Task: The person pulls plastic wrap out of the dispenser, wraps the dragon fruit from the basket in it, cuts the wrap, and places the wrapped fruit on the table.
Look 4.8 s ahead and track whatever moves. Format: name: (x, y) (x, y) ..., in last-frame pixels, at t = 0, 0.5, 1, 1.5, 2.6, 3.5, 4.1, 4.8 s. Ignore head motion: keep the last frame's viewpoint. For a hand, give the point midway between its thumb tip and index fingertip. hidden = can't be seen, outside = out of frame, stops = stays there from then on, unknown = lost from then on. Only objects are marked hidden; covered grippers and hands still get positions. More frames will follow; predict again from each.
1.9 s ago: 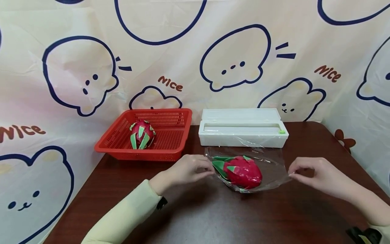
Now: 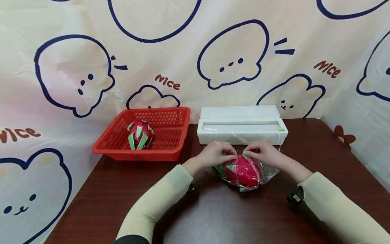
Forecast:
pink and green dragon fruit: (240, 171) (240, 171) (241, 172) (240, 170) (241, 171) (241, 171) (241, 165) (244, 160)
clear plastic wrap sheet: (245, 167) (245, 167) (245, 166) (245, 165) (245, 166) (245, 166) (244, 162) (246, 159)
left hand: (233, 158) (227, 168) (233, 177) (231, 170) (233, 164) (232, 160) (226, 150) (235, 159)
right hand: (240, 155) (255, 167) (250, 189) (252, 179) (253, 167) (245, 171) (247, 161) (250, 153)

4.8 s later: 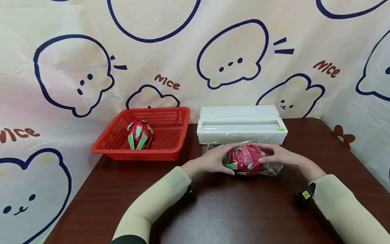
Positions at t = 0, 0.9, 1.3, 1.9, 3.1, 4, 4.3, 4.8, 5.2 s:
left hand: (235, 159) (235, 152) (235, 152) (236, 149) (242, 152) (239, 151) stops
right hand: (250, 152) (256, 145) (255, 143) (252, 146) (251, 148) (271, 150) (272, 167) (270, 167) (270, 162)

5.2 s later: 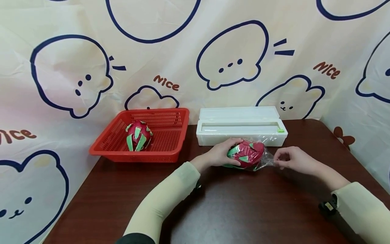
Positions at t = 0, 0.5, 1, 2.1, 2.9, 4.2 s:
left hand: (238, 152) (239, 152) (239, 152) (240, 152) (221, 150) (214, 156)
right hand: (270, 164) (261, 154) (261, 153) (252, 145) (249, 149) (248, 149)

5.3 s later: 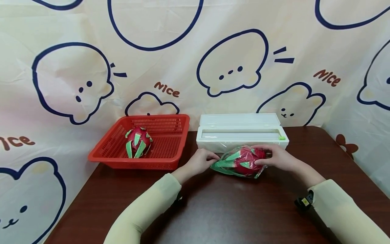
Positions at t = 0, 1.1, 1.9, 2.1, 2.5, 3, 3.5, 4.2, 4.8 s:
left hand: (215, 160) (228, 161) (228, 162) (228, 161) (232, 146) (237, 132) (241, 129) (251, 127) (267, 130)
right hand: (249, 155) (247, 152) (251, 151) (254, 147) (266, 134) (274, 124) (274, 131) (272, 135) (274, 135)

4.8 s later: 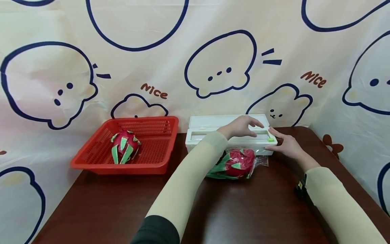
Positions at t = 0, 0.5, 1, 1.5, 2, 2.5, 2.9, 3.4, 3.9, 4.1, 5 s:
green slide cutter on wrap dispenser: (271, 140) (271, 140) (273, 139) (269, 139) (258, 139) (246, 140) (231, 140) (225, 141) (213, 140) (209, 140) (204, 141)
left hand: (256, 132) (264, 137) (270, 140) (265, 140) (255, 141) (242, 141) (227, 141) (220, 141) (208, 140) (205, 140) (199, 141)

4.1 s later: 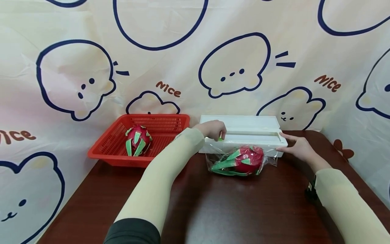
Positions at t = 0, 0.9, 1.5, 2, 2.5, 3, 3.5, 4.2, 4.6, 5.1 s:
green slide cutter on wrap dispenser: (220, 139) (215, 139) (205, 139) (200, 138) (201, 138) hidden hidden hidden (200, 138) (200, 138)
left hand: (215, 139) (210, 139) (200, 139) (196, 138) (197, 138) (207, 141) (207, 142) (218, 143) (229, 146) (236, 152)
right hand: (274, 140) (274, 140) (274, 140) (274, 140) (274, 140) (273, 141) (271, 144) (269, 143) (259, 145) (253, 148)

